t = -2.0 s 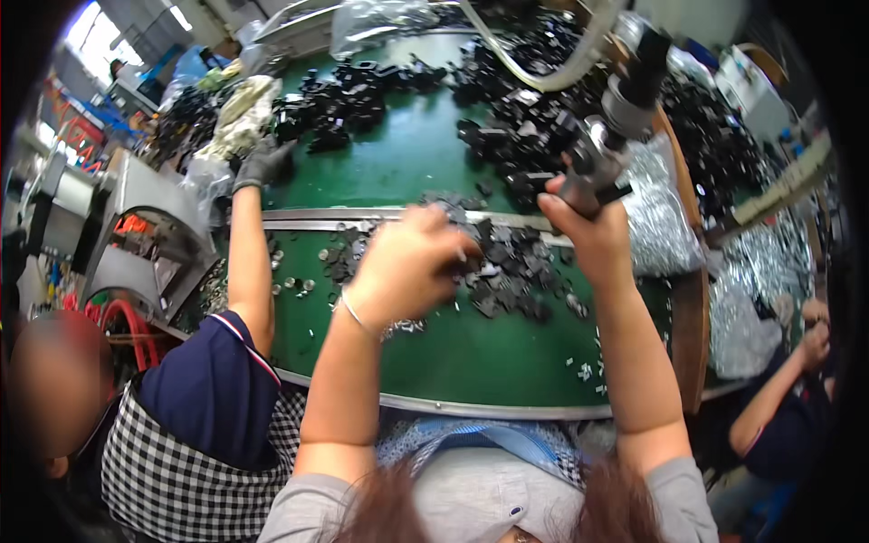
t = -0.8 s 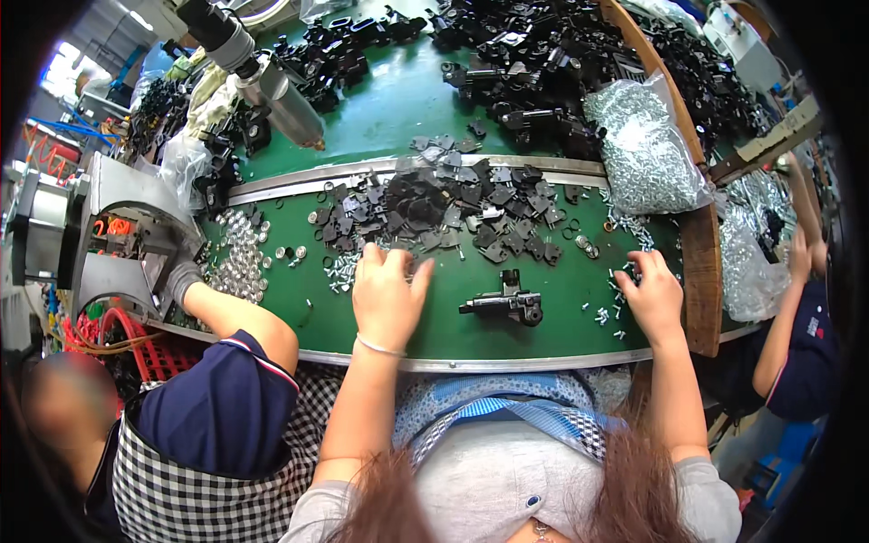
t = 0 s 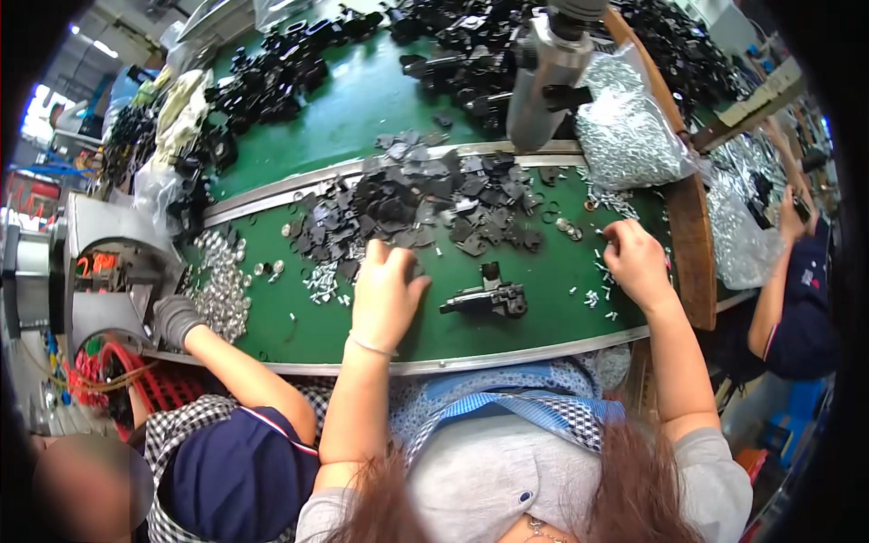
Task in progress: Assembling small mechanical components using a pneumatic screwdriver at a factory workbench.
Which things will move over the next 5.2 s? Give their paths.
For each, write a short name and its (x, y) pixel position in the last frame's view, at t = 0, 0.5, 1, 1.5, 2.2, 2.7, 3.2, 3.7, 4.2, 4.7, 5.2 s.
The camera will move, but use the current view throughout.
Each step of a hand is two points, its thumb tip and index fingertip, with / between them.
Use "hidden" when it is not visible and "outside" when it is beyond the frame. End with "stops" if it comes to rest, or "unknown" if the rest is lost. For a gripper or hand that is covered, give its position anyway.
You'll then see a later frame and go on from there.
silver and black pneumatic screwdriver: (557, 48) (557, 48) (557, 48) (557, 48) (557, 48) (557, 48) (557, 48) (557, 48) (557, 48) (393, 78) (515, 111)
black metal cylinder housing: (489, 297) (489, 297) (489, 297) (478, 292) (492, 302) (489, 304) (486, 303) (464, 253) stops
small flat dark plate: hidden (416, 267) hidden hidden (494, 299) (492, 303) (491, 303) (461, 250) stops
small silver screw: (602, 233) (593, 249) (573, 261) (550, 274) (531, 292) (509, 303) (501, 301) (470, 244) (478, 244) hidden hidden
left hand: (418, 273)/(408, 256) (414, 273)/(406, 250) (452, 276)/(434, 256) (472, 300)/(462, 268) (487, 313)/(488, 284) (489, 319)/(489, 289) (488, 315)/(487, 290) (465, 263)/(457, 240) (473, 258)/(462, 237) stops
right hand: (613, 244)/(610, 235) (596, 256)/(595, 247) (586, 263)/(590, 261) (555, 280)/(554, 272) (530, 298)/(530, 289) (510, 309)/(511, 300) (500, 309)/(505, 304) (472, 241)/(475, 233) (424, 189)/(454, 119) (332, 139)/(351, 87) (441, 192)/(445, 126)

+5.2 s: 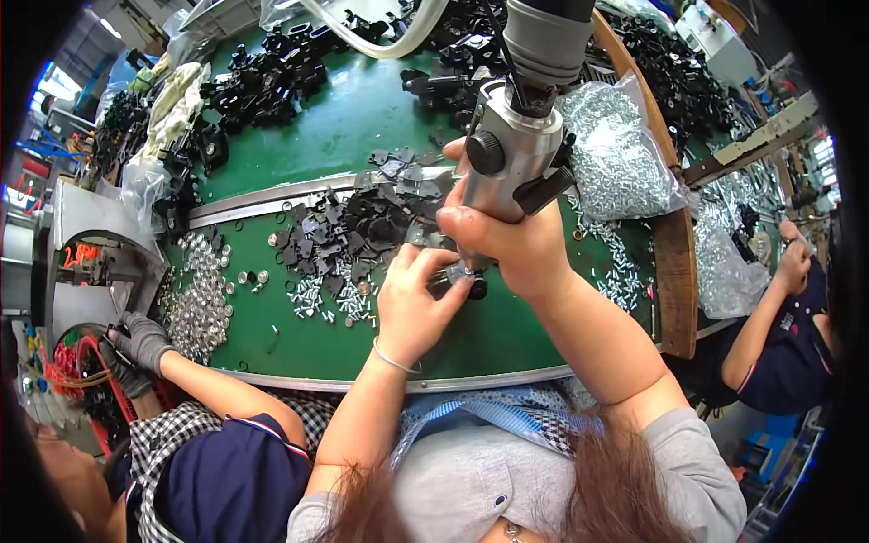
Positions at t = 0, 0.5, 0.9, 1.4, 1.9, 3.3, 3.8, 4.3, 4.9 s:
silver and black pneumatic screwdriver: (516, 136) (495, 129) (498, 148) (612, 154) (641, 130) (526, 164) stops
black metal cylinder housing: (459, 278) (456, 280) (456, 284) (425, 236) (316, 41) hidden hidden hidden hidden
left hand: (467, 280)/(453, 261) (464, 279)/(450, 260) (463, 282)/(450, 263) (434, 226)/(427, 216) (324, 48)/(307, 42) (414, 93)/(410, 30) (363, 37)/(358, 15) (273, 94)/(270, 85) (285, 50)/(272, 29)
right hand: (443, 219)/(451, 150) (434, 225)/(433, 168) (438, 232)/(440, 182) (533, 210)/(532, 133) (568, 132)/(587, 86) (491, 122)/(489, 66) (462, 52)/(473, 29) (478, 64)/(484, 47) (528, 141)/(526, 121)

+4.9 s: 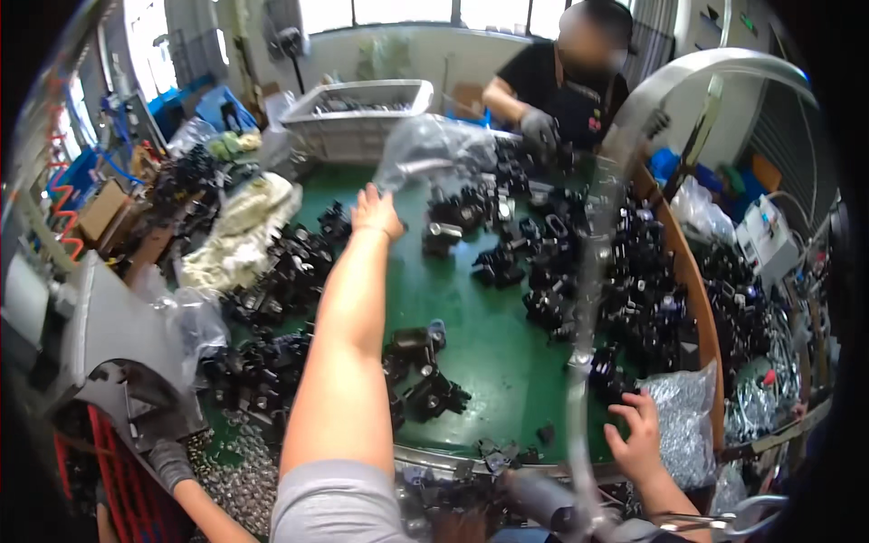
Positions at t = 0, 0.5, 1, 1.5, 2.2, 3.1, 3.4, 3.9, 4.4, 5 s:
black metal cylinder housing: (434, 395) (434, 395) (434, 395) (461, 425) (430, 424) outside stops
left hand: (392, 226)/(384, 190) (378, 278)/(375, 267) (434, 380)/(432, 334) (461, 426)/(471, 405) (430, 403)/(417, 374) outside outside (478, 538)/(471, 525) (475, 537)/(469, 527) outside/(468, 535)
right hand: (610, 431)/(616, 412) (610, 418)/(617, 396) (592, 495)/(594, 484) (606, 530)/(607, 520) outside/(562, 536) outside outside (611, 532)/(618, 520) (626, 533)/(632, 523) (612, 536)/(619, 529)

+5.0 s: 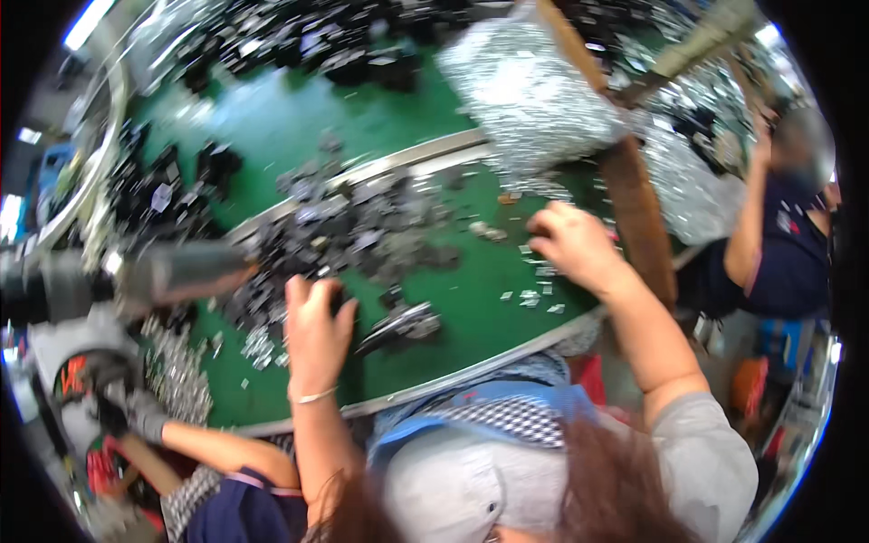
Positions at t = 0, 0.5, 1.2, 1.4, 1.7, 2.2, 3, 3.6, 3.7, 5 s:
black metal cylinder housing: (403, 324) (403, 324) (411, 319) (411, 318) (413, 318) (414, 319) (389, 326) (388, 326) (383, 325) (387, 289)
small flat dark plate: hidden (333, 284) (411, 311) (408, 313) (410, 314) (412, 312) (398, 316) (397, 319) hidden hidden
small silver screw: hidden hidden (477, 285) (462, 296) (431, 303) (431, 305) hidden hidden hidden hidden
left hand: (347, 303)/(334, 291) (344, 299)/(333, 280) (413, 324)/(401, 305) (411, 325)/(397, 305) (413, 325)/(399, 303) (417, 323)/(401, 302) (405, 324)/(393, 304) (402, 322)/(396, 304) (399, 321)/(392, 303) (397, 293)/(381, 277)
right hand: (536, 241)/(539, 229) (546, 231)/(547, 227) (484, 285)/(477, 281) (472, 294)/(463, 288) (447, 303)/(437, 300) (439, 305)/(432, 302) (413, 319)/(410, 311) (405, 316)/(412, 303) (400, 314)/(406, 302) (352, 260)/(386, 147)

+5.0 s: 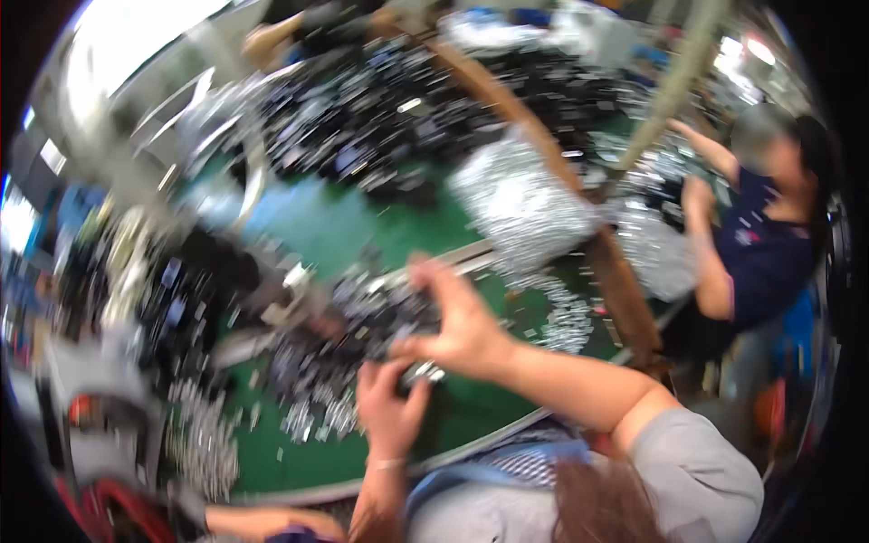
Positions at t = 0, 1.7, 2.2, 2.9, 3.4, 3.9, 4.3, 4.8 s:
silver and black pneumatic screwdriver: (278, 292) (402, 275) (405, 274) (439, 269) (434, 274) (408, 284) (408, 288) (505, 255)
black metal cylinder housing: (414, 376) (418, 380) (417, 381) (418, 382) (417, 382) (418, 384) (418, 385) (387, 325)
left hand: (423, 379)/(409, 367) (423, 377)/(407, 367) (423, 377)/(407, 365) (424, 378)/(408, 365) (423, 378)/(407, 364) (423, 378)/(406, 367) (426, 380)/(407, 367) (380, 304)/(369, 297)
right hand: (393, 347)/(413, 263) (365, 354)/(360, 300) (366, 354)/(360, 299) (387, 346)/(381, 284) (381, 353)/(374, 291) (366, 363)/(368, 320) (372, 364)/(383, 332) (455, 316)/(456, 259)

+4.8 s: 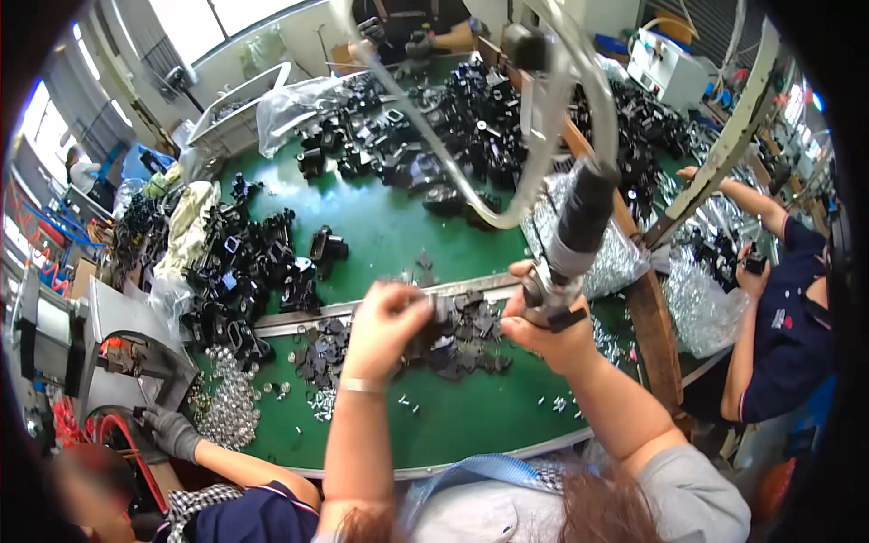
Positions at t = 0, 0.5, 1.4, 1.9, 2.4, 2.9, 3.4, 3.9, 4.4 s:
silver and black pneumatic screwdriver: (557, 278) (519, 244) (273, 229) stops
black metal cylinder housing: (327, 250) (327, 238) (471, 399) stops
small silver screw: hidden hidden hidden hidden hidden (439, 394) (495, 360) (514, 356) (518, 364)
left hand: (430, 301)/(421, 292) (329, 237)/(304, 226) (440, 427)/(435, 407) (400, 423)/(394, 410) (406, 409)/(408, 401) (450, 404)/(450, 398) (418, 356)/(405, 349) (411, 372)/(402, 356) (416, 377)/(404, 364)
right hand: (497, 327)/(510, 273) (478, 286)/(494, 229) (493, 401)/(476, 379) (567, 349)/(560, 332) (565, 338)/(567, 327) (453, 406)/(441, 390) (490, 372)/(489, 360) (513, 363)/(514, 358) (517, 369)/(518, 363)

